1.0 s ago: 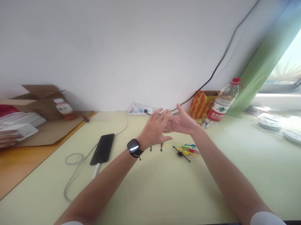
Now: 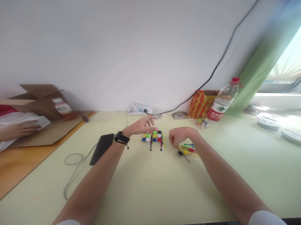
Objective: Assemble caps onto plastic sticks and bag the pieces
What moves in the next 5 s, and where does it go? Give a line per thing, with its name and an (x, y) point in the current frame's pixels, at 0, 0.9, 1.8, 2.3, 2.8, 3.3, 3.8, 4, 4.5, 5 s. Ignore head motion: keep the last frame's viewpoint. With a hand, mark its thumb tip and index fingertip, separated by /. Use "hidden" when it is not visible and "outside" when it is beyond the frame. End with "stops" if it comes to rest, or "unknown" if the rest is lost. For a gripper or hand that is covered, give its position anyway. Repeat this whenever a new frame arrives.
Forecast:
clear plastic zip bag: (158, 120) (158, 125) (156, 124) (157, 132) (159, 134) (158, 133) (161, 132) (161, 131) stops
black stick with cap: (181, 153) (166, 119) (157, 130) (157, 132) hidden hidden hidden hidden hidden hidden
blue stick with cap: (192, 146) (192, 146) (194, 146) (185, 121) (176, 116) (170, 122) (167, 126) (164, 126) (161, 130) (160, 130)
left hand: (157, 131)/(158, 120) (160, 124)/(165, 129) (158, 114)/(165, 123) (164, 121)/(167, 129) (165, 120)/(170, 132) (167, 120)/(172, 133) (168, 120)/(172, 132) (165, 118)/(170, 130) (164, 118)/(169, 130) (166, 122)/(166, 126)
right hand: (176, 149)/(176, 147) (171, 114)/(172, 115) (189, 147)/(184, 145) (187, 117)/(187, 117) (181, 111)/(181, 109) (177, 119)/(175, 117) (171, 119)/(170, 116) (169, 120)/(168, 118) (172, 121)/(168, 117) (182, 125)/(186, 125)

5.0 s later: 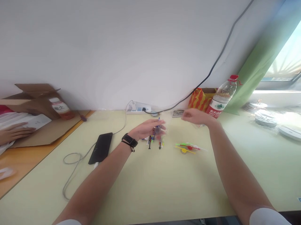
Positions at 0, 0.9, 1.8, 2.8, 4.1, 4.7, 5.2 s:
clear plastic zip bag: (160, 128) (160, 123) (163, 121) (162, 121) (163, 120) (161, 118) (163, 119)
blue stick with cap: (158, 128) (157, 123) (159, 123) (157, 123) (157, 121) (155, 120) (157, 121)
green stick with cap: (184, 145) (183, 127) (174, 114) (176, 114) (164, 128) (161, 127) (164, 128)
red stick with cap: (190, 148) (190, 148) (190, 148) (190, 148) (190, 149) (186, 111) (171, 114)
left hand: (164, 121)/(165, 125) (163, 129)/(162, 123) (164, 129)/(162, 125) (161, 128)/(159, 125) (162, 126)/(160, 123) (160, 125)/(159, 121) (162, 126)/(160, 124)
right hand: (180, 123)/(184, 123) (185, 124)/(183, 123) (179, 110)/(177, 110) (177, 110)/(179, 111) (186, 145)/(186, 141) (195, 104)/(194, 102) (178, 109)/(176, 110)

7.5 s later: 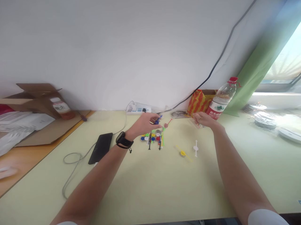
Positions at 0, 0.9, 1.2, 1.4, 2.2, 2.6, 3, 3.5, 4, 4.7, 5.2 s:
clear plastic zip bag: (163, 119) (163, 120) (165, 120) (165, 121) (164, 119) (164, 119) (164, 118) (163, 118) (158, 109) (162, 149) (179, 137)
black stick with cap: hidden hidden hidden hidden hidden hidden hidden hidden (148, 117) (161, 134) (172, 147)
blue stick with cap: (157, 121) (157, 122) (159, 123) (158, 122) (158, 121) (158, 120) (158, 120) (157, 120) (149, 109) (157, 150) (175, 144)
green stick with cap: (164, 129) (164, 129) (167, 131) (167, 130) (166, 129) (166, 129) (167, 128) (166, 129) (164, 115) (167, 151) (182, 146)
red stick with cap: (166, 125) (167, 125) (169, 127) (169, 126) (168, 126) (169, 126) (169, 124) (169, 125) (165, 111) (165, 148) (181, 142)
white stick with cap: (196, 148) (186, 108) (176, 112) (171, 117) (166, 117) (164, 117) (163, 115) hidden hidden hidden hidden
yellow stick with cap: (182, 153) (182, 153) (182, 153) (182, 153) (182, 153) (182, 153) (182, 153) (182, 153) (182, 153) (183, 131) (198, 135)
left hand: (162, 126)/(160, 124) (163, 127)/(162, 124) (164, 128)/(163, 124) (164, 128)/(164, 123) (164, 126)/(163, 122) (165, 125)/(163, 122) (164, 124)/(164, 121) (164, 126)/(162, 120) (157, 113)/(155, 107) (171, 161)/(169, 151) (173, 168)/(170, 153)
right hand: (192, 116)/(198, 122) (196, 105)/(197, 105) (182, 110)/(183, 110) (174, 115)/(175, 116) (171, 116)/(170, 118) (170, 115)/(167, 116) (170, 114)/(168, 113) (170, 119)/(173, 121) (182, 113)/(187, 117) (184, 133)/(186, 138) (181, 137)/(183, 143)

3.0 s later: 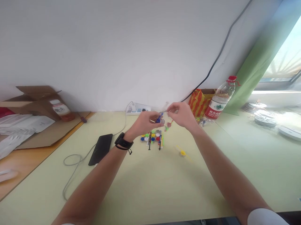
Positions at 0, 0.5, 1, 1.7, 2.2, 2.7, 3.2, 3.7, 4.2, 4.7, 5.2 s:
clear plastic zip bag: (164, 118) (163, 119) (157, 110) (163, 149) (179, 137) (171, 152) (169, 154) stops
black stick with cap: hidden hidden (147, 117) (161, 134) (172, 147) hidden hidden hidden hidden hidden hidden
blue stick with cap: (158, 120) (157, 120) (149, 109) (157, 150) (175, 144) (164, 150) (165, 152) (168, 154) (169, 158) stops
green stick with cap: (166, 128) (166, 129) (164, 116) (167, 152) (182, 146) (178, 159) (172, 162) (173, 161) (173, 162) stops
red stick with cap: (169, 124) (168, 125) (165, 111) (165, 148) (181, 142) (175, 156) (171, 155) (172, 157) (173, 158) stops
yellow stick with cap: (183, 153) (183, 153) (183, 153) (183, 131) (197, 135) (187, 145) (194, 135) (200, 150) (181, 156) (184, 130) (180, 134)
left hand: (164, 125)/(163, 122) (163, 126)/(162, 120) (156, 113)/(154, 108) (171, 161)/(169, 151) (174, 168)/(170, 153) (173, 170)/(169, 145) (172, 165)/(170, 157) (172, 165)/(171, 158) (173, 169)/(173, 157) (173, 166)/(174, 156) (173, 166)/(172, 155)
right hand: (170, 114)/(168, 113) (169, 119)/(172, 121) (181, 113)/(186, 117) (184, 133)/(186, 138) (180, 137)/(183, 143) (175, 143)/(176, 148) (184, 133)/(185, 131) (183, 145)/(182, 146) (171, 162)/(175, 158) (186, 132)/(181, 141) (180, 136)/(176, 134)

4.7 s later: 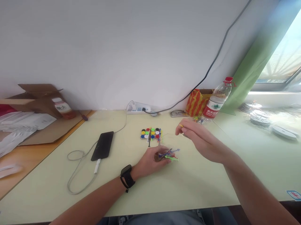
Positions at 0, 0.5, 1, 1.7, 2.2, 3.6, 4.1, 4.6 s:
clear plastic zip bag: (168, 150) (167, 150) (167, 150) (164, 147) (163, 146) (167, 149) (164, 154) (160, 153)
blue stick with cap: (169, 153) (168, 153) (169, 154) (167, 150) hidden (167, 149) (164, 152) (161, 154)
green stick with cap: (172, 158) (172, 159) (172, 159) (169, 154) (168, 152) (170, 156) (166, 159) (162, 161)
red stick with cap: (173, 156) (172, 155) (172, 155) (169, 150) (168, 148) (170, 151) (168, 155) (165, 157)
yellow stick with cap: (182, 126) (178, 130) (171, 138) (162, 142) (162, 148) (163, 149) (161, 153) (158, 155)
left hand: (172, 161)/(172, 152) (171, 161)/(171, 152) (171, 161)/(172, 153) (168, 155)/(168, 151) (166, 154)/(166, 148) (168, 155)/(167, 144) (162, 143)/(164, 144) (159, 142)/(160, 142)
right hand: (183, 128)/(179, 137) (178, 132)/(175, 131) (172, 136)/(178, 146) (173, 134)/(167, 135) (172, 136)/(167, 138) (174, 131)/(174, 125) (164, 145)/(164, 139) (166, 145)/(166, 142)

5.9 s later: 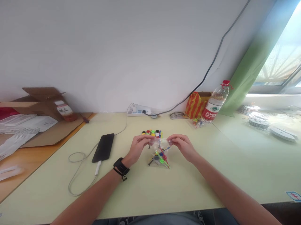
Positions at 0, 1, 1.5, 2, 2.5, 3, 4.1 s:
black stick with cap: (155, 158) (155, 161) (155, 162) (155, 163) (154, 165) (157, 164) (157, 162)
green stick with cap: (161, 161) (163, 163) (162, 164) (162, 165) (161, 167) (164, 166) (164, 164)
red stick with cap: (165, 157) (165, 159) (165, 160) (165, 161) (164, 164) (167, 163) (167, 161)
left hand: (152, 137)/(155, 139) (157, 140)/(156, 141) (156, 141)/(156, 142) (157, 143)/(157, 143) (157, 144)/(157, 144) (158, 147)/(158, 144) (158, 146)/(159, 143)
right hand: (172, 138)/(168, 142) (167, 142)/(165, 140) (166, 141)/(166, 144) (165, 142)/(166, 144) (165, 145)/(163, 145) (166, 146)/(164, 146) (165, 146)/(162, 142)

